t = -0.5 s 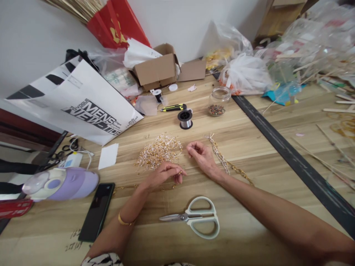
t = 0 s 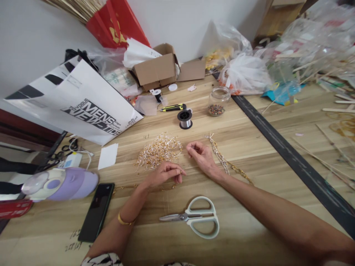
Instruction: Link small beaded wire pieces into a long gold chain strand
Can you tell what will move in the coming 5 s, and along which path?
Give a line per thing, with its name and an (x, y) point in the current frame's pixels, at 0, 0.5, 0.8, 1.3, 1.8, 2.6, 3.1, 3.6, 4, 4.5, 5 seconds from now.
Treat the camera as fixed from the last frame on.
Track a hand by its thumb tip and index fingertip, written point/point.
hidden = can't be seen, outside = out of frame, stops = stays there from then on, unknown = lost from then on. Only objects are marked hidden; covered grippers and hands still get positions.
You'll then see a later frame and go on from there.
left hand: (183, 171)/(187, 177) (184, 173)/(186, 177) (184, 172)/(186, 178) (185, 175)/(186, 178) (185, 175)/(184, 176) (185, 174)/(183, 176) (185, 173)/(183, 175) (182, 170)/(182, 172) (181, 169)/(182, 171) (180, 168)/(182, 172) (184, 177)/(187, 181)

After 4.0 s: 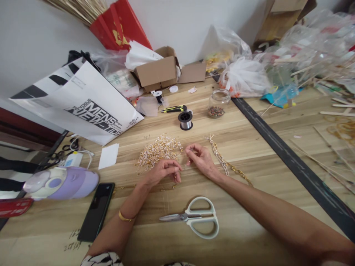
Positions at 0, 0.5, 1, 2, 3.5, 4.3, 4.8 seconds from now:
left hand: (181, 170)/(182, 172) (180, 168)/(183, 172) (185, 177)/(187, 181) (164, 152)/(166, 153) (167, 159)/(169, 162) (166, 168)/(166, 171) (167, 167)/(166, 170)

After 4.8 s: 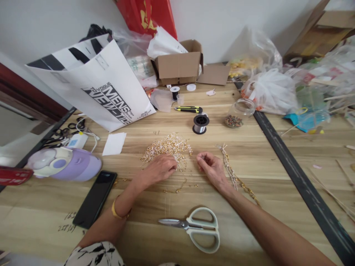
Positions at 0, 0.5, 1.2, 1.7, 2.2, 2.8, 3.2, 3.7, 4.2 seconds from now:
small beaded wire piece: hidden (179, 162) (185, 167) (187, 167) stops
left hand: (175, 168)/(173, 171) (177, 163)/(179, 165) (187, 169)/(184, 168) (188, 169)/(184, 167) (189, 167)/(186, 169) (190, 169)/(187, 169) (190, 169)/(189, 167) (188, 169)/(188, 173) (187, 168)/(186, 171)
right hand: (197, 158)/(198, 161) (197, 158)/(197, 161) (196, 161)/(194, 162) (195, 164)/(193, 165) (191, 170)/(189, 170) stops

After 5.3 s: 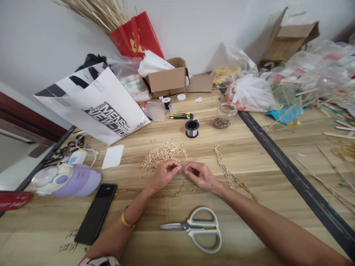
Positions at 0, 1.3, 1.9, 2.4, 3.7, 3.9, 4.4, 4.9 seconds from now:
left hand: (181, 168)/(182, 172) (183, 170)/(184, 173) (183, 171)/(184, 175) (183, 172)/(183, 176) (182, 170)/(180, 177) (183, 170)/(182, 176) (181, 169)/(181, 174) (182, 181)/(180, 182)
right hand: (186, 173)/(185, 175) (186, 171)/(186, 174) (185, 171)/(184, 171) (185, 172)/(185, 173) (185, 171)/(184, 170) (184, 174)/(183, 172) (184, 173)/(182, 174) (189, 166)/(187, 166)

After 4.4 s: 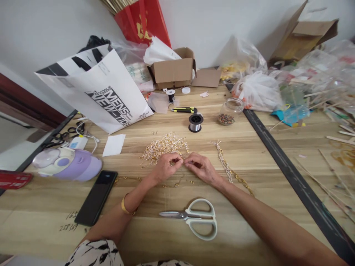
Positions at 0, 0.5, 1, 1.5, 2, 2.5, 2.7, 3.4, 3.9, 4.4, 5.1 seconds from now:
gold beaded chain strand: (165, 185) (165, 185) (165, 185) (165, 185) (167, 197) (165, 200) (158, 202) (149, 203) (151, 202) (163, 195) (157, 194)
small beaded wire piece: (184, 162) (188, 156) (188, 158) (188, 159) (187, 158) (188, 159) (188, 159) (184, 167) (184, 163) (188, 161) (191, 156)
left hand: (182, 161)/(182, 166) (183, 172)/(181, 173) (179, 173)/(180, 175) (178, 173)/(179, 175) (178, 174)/(176, 174) (176, 175)/(179, 177) (179, 175)/(181, 176) (182, 174)/(184, 174) (181, 165)/(182, 168) (190, 177)/(192, 177) (191, 173)/(190, 175)
right hand: (186, 165)/(184, 166) (190, 158)/(188, 159) (189, 160)/(187, 161) (189, 161)/(187, 162) (189, 161)/(187, 161) (189, 161)/(187, 161) (189, 161)/(188, 161) (187, 170)/(184, 169) (188, 167)/(186, 167) (189, 163)/(189, 164) (192, 157)/(192, 159)

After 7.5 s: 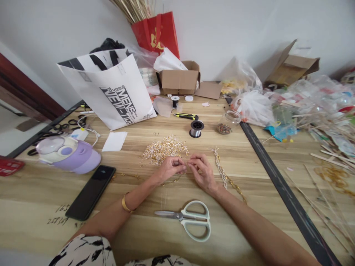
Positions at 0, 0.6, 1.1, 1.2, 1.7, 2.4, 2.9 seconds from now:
right hand: (190, 165)/(187, 164) (188, 168)/(182, 167) (189, 166)/(184, 165) (189, 165)/(184, 165) (192, 161)/(189, 162) (192, 158)/(191, 160) (193, 158)/(192, 158)

